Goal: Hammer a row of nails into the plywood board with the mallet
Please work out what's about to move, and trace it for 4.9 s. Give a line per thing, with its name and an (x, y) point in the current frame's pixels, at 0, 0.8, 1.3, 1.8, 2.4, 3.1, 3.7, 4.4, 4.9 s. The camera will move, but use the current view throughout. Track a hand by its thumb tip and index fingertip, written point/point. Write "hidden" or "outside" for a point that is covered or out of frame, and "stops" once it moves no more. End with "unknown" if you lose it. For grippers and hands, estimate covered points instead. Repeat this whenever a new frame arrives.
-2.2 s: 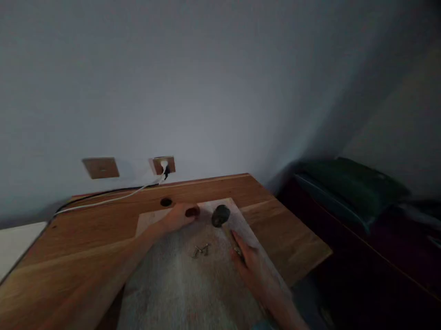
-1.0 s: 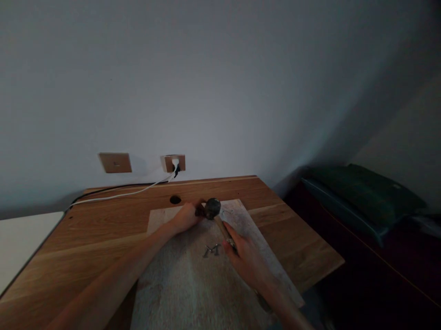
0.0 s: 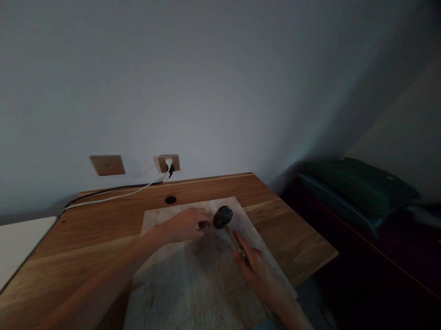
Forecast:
black rubber mallet with pale handle: (234, 238) (234, 239) (217, 228) (210, 230) (230, 239) (231, 239) (231, 239) (208, 231) (202, 232)
left hand: (199, 226)/(206, 227) (189, 217)/(196, 216) (189, 218)/(197, 209) unknown
right hand: (237, 251)/(233, 232) (237, 250)/(233, 232) (219, 239)/(216, 221) (210, 240)/(208, 222) (233, 251)/(229, 233) (235, 252)/(232, 234) (235, 251)/(232, 234) (209, 240)/(205, 221) (204, 241)/(200, 222)

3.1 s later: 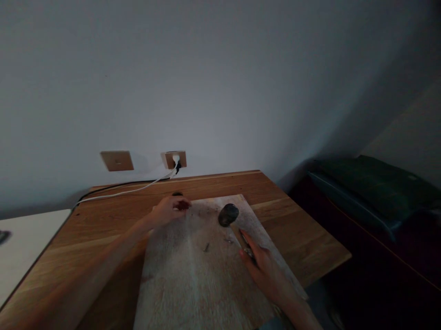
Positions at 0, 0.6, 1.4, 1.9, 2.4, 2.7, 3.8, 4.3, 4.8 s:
black rubber mallet with pale handle: (238, 237) (238, 236) (215, 228) (209, 229) (245, 239) (247, 238) hidden (247, 239) (234, 236)
left hand: (187, 212)/(191, 209) (191, 214)/(195, 214) (187, 215)/(195, 205) (186, 216)/(195, 205) (217, 246)/(222, 244) (226, 242)/(230, 250) (182, 215)/(189, 215) (183, 215)/(192, 216) (183, 216)/(191, 210)
right hand: (243, 250)/(239, 231) (243, 249)/(238, 232) (216, 237)/(212, 218) (212, 238)/(207, 218) (249, 252)/(243, 233) (251, 252)/(244, 233) unknown

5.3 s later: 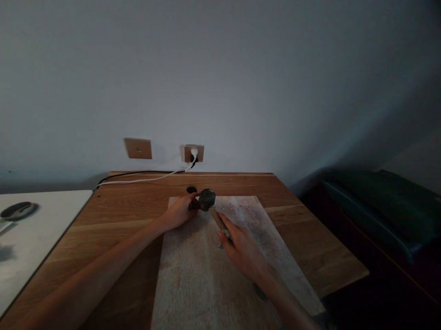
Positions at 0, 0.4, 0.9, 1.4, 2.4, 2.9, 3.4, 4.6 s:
black rubber mallet with pale handle: (220, 223) (228, 226) (240, 236) (239, 236) (211, 222) (212, 224) (268, 259) (293, 235)
plywood board: (226, 257) (226, 257) (226, 257) (226, 257) (226, 257) (226, 257) (226, 257) (233, 263)
small metal nail: (221, 244) (221, 244) (205, 222) (193, 205) (191, 207) (191, 207) (193, 207) hidden
left hand: (196, 210)/(204, 199) (196, 210)/(203, 201) (223, 252)/(226, 266) (190, 208)/(194, 206) (186, 213)/(193, 203) (185, 212)/(193, 199) (191, 212)/(194, 200) (152, 287)/(170, 262)
right hand: (220, 232)/(215, 212) (230, 237)/(225, 217) (248, 250)/(241, 230) (247, 250)/(241, 230) (212, 232)/(209, 212) (213, 237)/(211, 214) (269, 254)/(257, 255) (282, 272)/(274, 261)

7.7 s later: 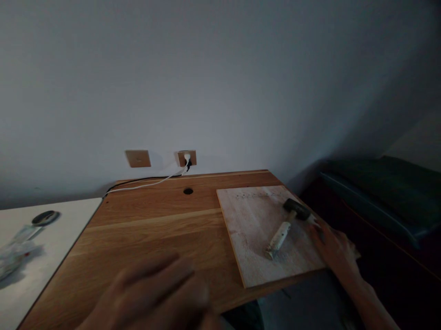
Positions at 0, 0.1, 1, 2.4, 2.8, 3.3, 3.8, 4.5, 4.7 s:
plywood board: (265, 230) (267, 230) (247, 240) (187, 258) stops

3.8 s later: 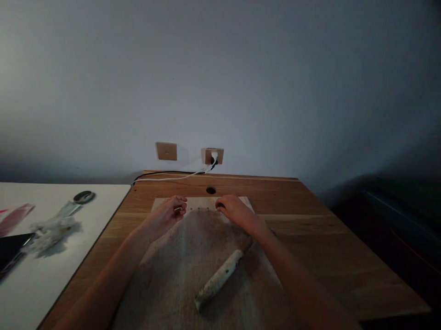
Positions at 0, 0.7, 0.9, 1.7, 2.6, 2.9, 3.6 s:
left hand: (183, 202)/(185, 205) (192, 206)/(190, 210) (193, 210)/(190, 213) (197, 211)/(193, 218) (195, 231)/(201, 231) (193, 229)/(196, 221) (163, 325)/(176, 295)
right hand: (218, 208)/(215, 210) (210, 208)/(205, 210) (204, 211)/(204, 213) (215, 221)/(207, 224) (209, 228)/(201, 228) (236, 231)/(226, 223) (256, 258)/(228, 246)

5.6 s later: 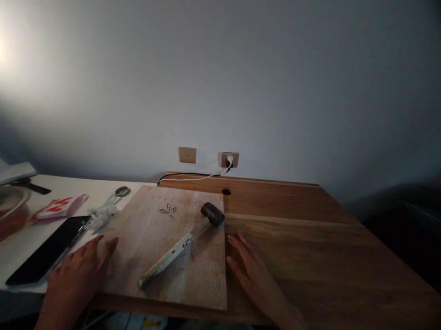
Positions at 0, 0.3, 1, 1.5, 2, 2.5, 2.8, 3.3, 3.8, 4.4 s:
black rubber mallet with pale handle: (188, 239) (188, 239) (188, 239) (287, 265) (322, 269) (322, 272) (324, 275) (322, 274) (323, 254) (319, 263)
plywood board: (171, 240) (186, 240) (252, 254) stops
left hand: (96, 261)/(114, 243) (117, 264)/(130, 242) (226, 237)/(230, 232) (245, 228)/(251, 229) (265, 220)/(271, 222) (275, 215)/(281, 215) (275, 216)/(281, 217) (274, 215)/(281, 216) (276, 216)/(281, 216) (273, 217)/(282, 212)
right hand: (229, 258)/(228, 238) (239, 251)/(236, 237) (327, 269)/(325, 261) (283, 255)/(279, 252) (320, 264)/(310, 245) (313, 259)/(312, 245) (313, 260)/(314, 247) (312, 260)/(314, 246) (320, 256)/(314, 238) (305, 244)/(300, 241)

